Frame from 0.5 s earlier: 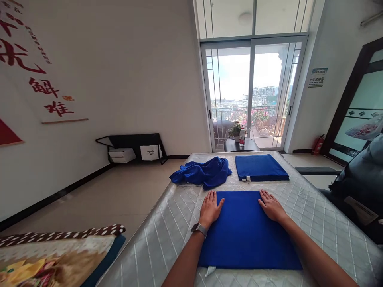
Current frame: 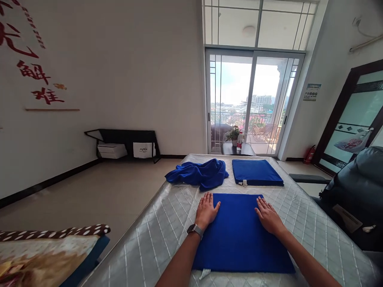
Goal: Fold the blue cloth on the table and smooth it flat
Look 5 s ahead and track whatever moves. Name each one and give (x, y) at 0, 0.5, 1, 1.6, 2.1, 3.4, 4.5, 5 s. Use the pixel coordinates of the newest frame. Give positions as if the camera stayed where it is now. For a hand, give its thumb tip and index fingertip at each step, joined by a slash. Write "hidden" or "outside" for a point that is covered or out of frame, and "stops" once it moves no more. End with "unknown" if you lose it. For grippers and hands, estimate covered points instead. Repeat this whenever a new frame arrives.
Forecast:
left hand: (220, 203)/(212, 194) (220, 203)/(213, 194) (253, 210)/(249, 200) (250, 208)/(244, 198) (219, 205)/(212, 196) (221, 204)/(213, 194) (223, 202)/(216, 195) (221, 202)/(212, 195)

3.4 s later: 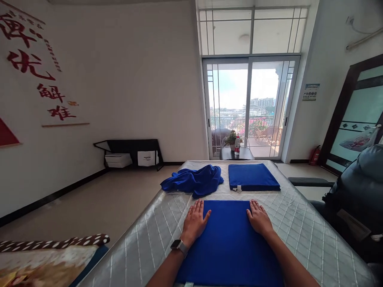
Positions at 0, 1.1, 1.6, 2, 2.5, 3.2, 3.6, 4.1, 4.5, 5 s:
left hand: (211, 211)/(204, 201) (213, 209)/(208, 201) (211, 209)/(203, 202) (210, 209)/(203, 202) (211, 210)/(203, 202) (255, 223)/(252, 211) (224, 218)/(220, 207) (211, 218)/(204, 208) stops
right hand: (248, 211)/(251, 202) (249, 211)/(251, 202) (248, 211)/(250, 201) (248, 212)/(251, 202) (248, 218)/(251, 207) stops

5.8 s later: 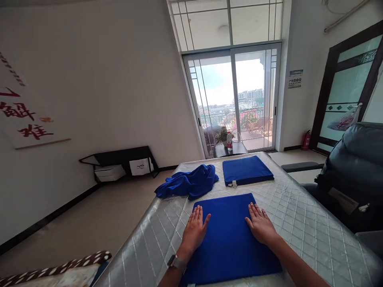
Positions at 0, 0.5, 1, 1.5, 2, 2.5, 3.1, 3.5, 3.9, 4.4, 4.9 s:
left hand: (211, 217)/(203, 208) (251, 221)/(246, 208) (205, 220)/(198, 211) (204, 221)/(197, 211) (203, 221)/(195, 212) (203, 221)/(196, 211) (254, 230)/(250, 214) (216, 233)/(209, 218) (204, 236)/(197, 222) unknown
right hand: (246, 217)/(249, 206) (248, 219)/(249, 207) (246, 218)/(249, 206) (246, 218)/(249, 206) (246, 220)/(248, 207) (247, 225)/(249, 211) (250, 227)/(249, 213) (249, 226)/(250, 212) (248, 226)/(249, 212) (248, 236)/(250, 220) (248, 237)/(251, 222)

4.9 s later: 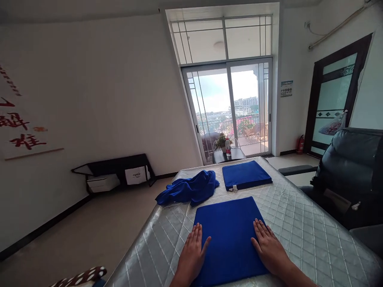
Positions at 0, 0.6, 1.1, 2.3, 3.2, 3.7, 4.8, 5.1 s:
left hand: (211, 240)/(204, 226) (251, 243)/(247, 225) (210, 259)/(203, 240) (206, 261)/(202, 241) outside/(207, 273) outside/(189, 276) (260, 250)/(257, 229) (260, 223)/(254, 214)
right hand: (251, 238)/(253, 224) (253, 239)/(253, 225) (251, 239)/(253, 224) (262, 267)/(260, 247) (268, 267)/(263, 249) (269, 269)/(266, 249) (252, 233)/(250, 218) (256, 237)/(249, 222)

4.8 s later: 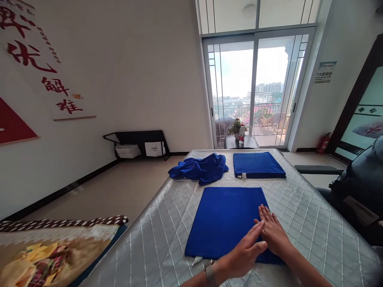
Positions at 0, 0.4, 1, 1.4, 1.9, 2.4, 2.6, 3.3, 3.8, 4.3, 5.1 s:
left hand: (266, 244)/(264, 222) (269, 217)/(262, 206) (211, 208)/(212, 202) (190, 204)/(197, 199) (195, 208)/(202, 202) (212, 211)/(212, 204) (243, 211)/(242, 203) (227, 193)/(227, 189) (206, 192)/(207, 190) (208, 194)/(208, 191) (234, 191)/(232, 184)
right hand: (257, 223)/(257, 209) (260, 228)/(255, 213) (257, 222)/(258, 209) (255, 222)/(258, 209) (254, 212)/(255, 201) (253, 207)/(256, 197) (254, 207)/(257, 197) (254, 207)/(257, 197) (254, 208)/(256, 197) (251, 196)/(255, 188) (253, 197)/(255, 188)

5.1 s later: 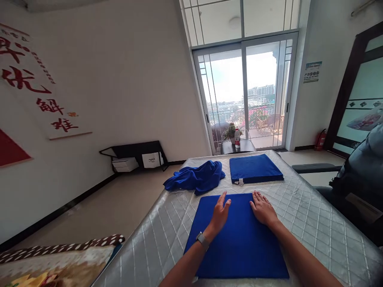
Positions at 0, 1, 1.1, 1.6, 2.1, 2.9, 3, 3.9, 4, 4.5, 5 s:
left hand: (230, 199)/(228, 191) (224, 192)/(219, 189) (214, 193)/(210, 190) (214, 197)/(207, 193) (257, 202)/(251, 192) (229, 202)/(223, 194) (221, 203)/(215, 194) (214, 204)/(210, 196) stops

